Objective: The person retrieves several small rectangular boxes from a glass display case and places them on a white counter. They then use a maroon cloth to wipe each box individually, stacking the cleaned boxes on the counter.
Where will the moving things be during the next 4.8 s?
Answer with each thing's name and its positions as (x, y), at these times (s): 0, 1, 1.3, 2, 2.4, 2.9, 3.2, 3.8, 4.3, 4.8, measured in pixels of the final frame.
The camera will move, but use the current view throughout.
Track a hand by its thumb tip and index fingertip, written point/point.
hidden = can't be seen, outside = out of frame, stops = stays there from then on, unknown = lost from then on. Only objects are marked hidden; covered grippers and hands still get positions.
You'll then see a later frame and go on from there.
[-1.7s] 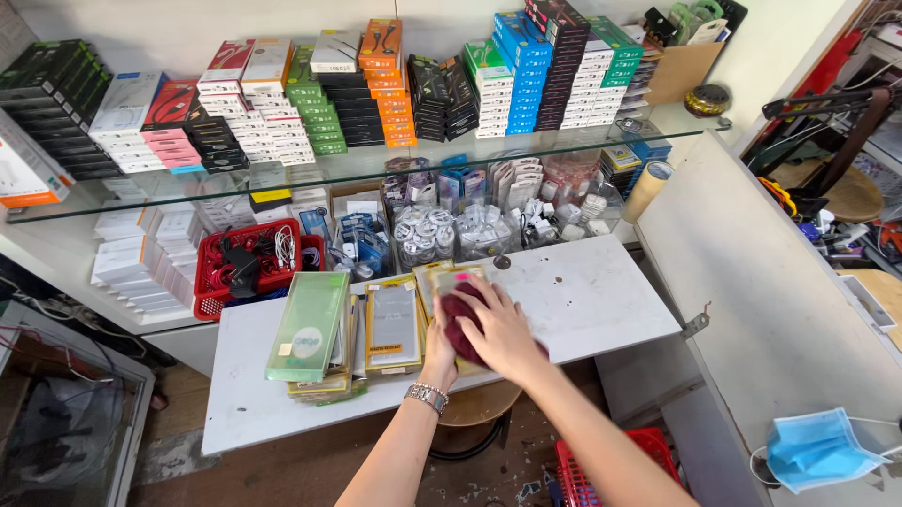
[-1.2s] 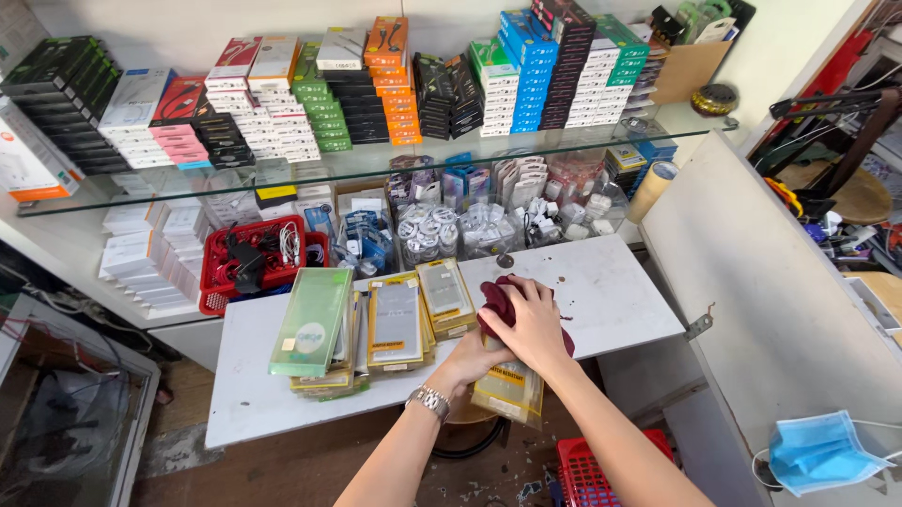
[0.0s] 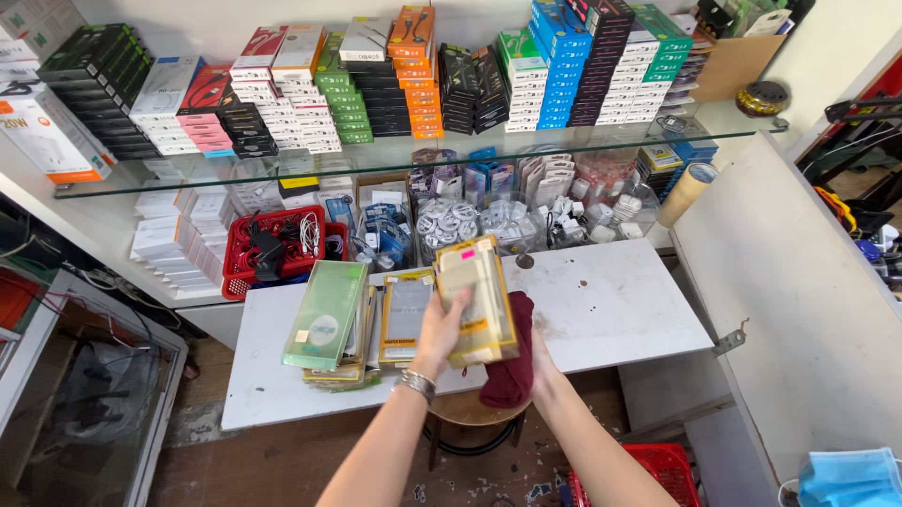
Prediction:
maroon cloth: (512, 359) (517, 330) (508, 334) (508, 284) (507, 290) (495, 292) (560, 351) (518, 325) (504, 342) (511, 293)
yellow phone case boxes with pink sticker: (475, 300) (390, 319) (390, 319) (390, 319) (390, 319) (390, 319) (390, 319) hidden hidden hidden
yellow-edged clear phone case boxes: (449, 293) (449, 293) (451, 286) (476, 283) (477, 279) (497, 344) (444, 331) (398, 315) stops
yellow phone case boxes marked AG: hidden hidden hidden (453, 294) (453, 294) (453, 294) (453, 294) (453, 294) (456, 292) (482, 293)
left hand: (465, 291)/(453, 285) (472, 326)/(441, 307) (465, 319)/(434, 314) (487, 294)/(499, 290) (490, 300)/(500, 296) (495, 346)/(495, 326) (444, 348)/(431, 329) (456, 331)/(445, 301) (470, 322)/(446, 330) (490, 301)/(505, 299)
right hand: (519, 312)/(490, 317) (538, 297)/(519, 302) (534, 298)/(515, 307) (505, 279)/(520, 265) (509, 299)/(522, 275) (484, 298)/(502, 275) (550, 305)/(564, 307) (513, 288)/(516, 294) (504, 301)/(499, 314) (506, 300)/(518, 277)

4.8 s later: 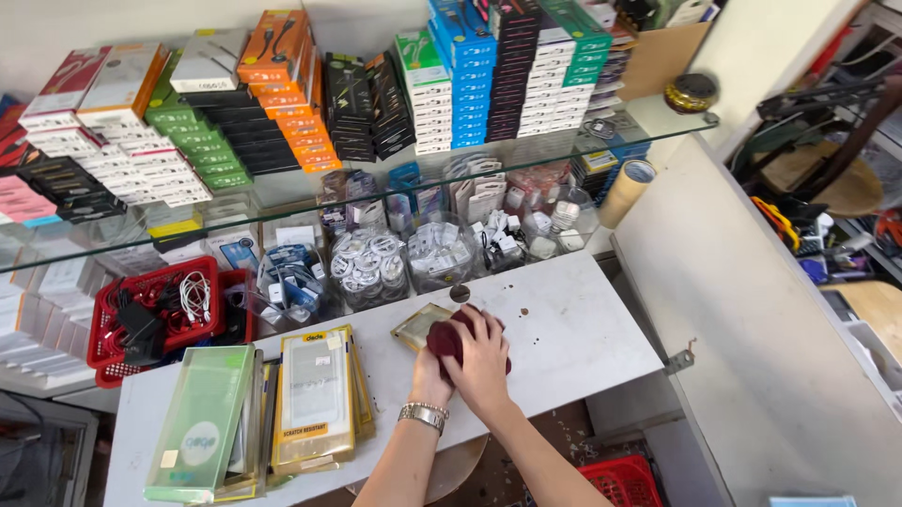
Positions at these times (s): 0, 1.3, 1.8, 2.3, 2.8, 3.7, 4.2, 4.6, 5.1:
maroon cloth: (451, 339) (490, 361) (437, 331) (466, 305) (467, 405) (484, 333) (502, 362) stops
yellow phone case boxes marked AG: (424, 332) (427, 398) (444, 442) (433, 357) (427, 358) (395, 385) (353, 371) (344, 358) (350, 354)
left hand: (437, 334)/(453, 329) (401, 361)/(410, 350) (403, 380)/(428, 379) (412, 324)/(385, 342) (408, 321)/(398, 334) (378, 351)/(389, 356) (335, 328)/(351, 326) (287, 338)/(306, 339) (327, 365)/(315, 370)
right hand: (447, 348)/(458, 320) (457, 388)/(468, 366) (427, 361)/(444, 337) (469, 346)/(437, 340) (484, 350)/(450, 349) (464, 324)/(481, 295) (378, 340)/(371, 350) (366, 352)/(367, 337) (385, 343)/(397, 341)

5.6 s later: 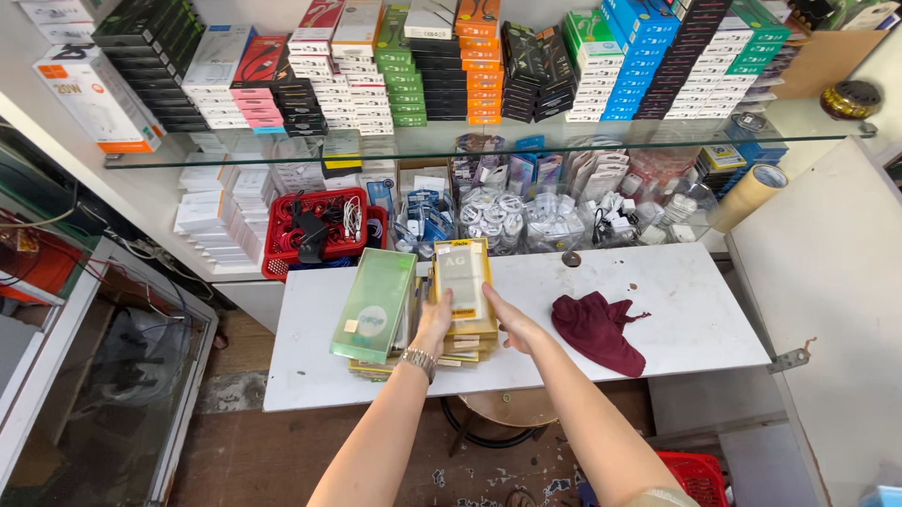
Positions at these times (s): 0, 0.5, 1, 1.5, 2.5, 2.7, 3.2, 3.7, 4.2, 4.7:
left hand: (450, 291)/(436, 299) (514, 285)/(515, 280) (626, 327)/(626, 319) outside outside outside outside outside outside outside
right hand: (489, 288)/(487, 299) (543, 267)/(534, 266) (642, 317)/(631, 307) outside outside outside outside outside outside outside

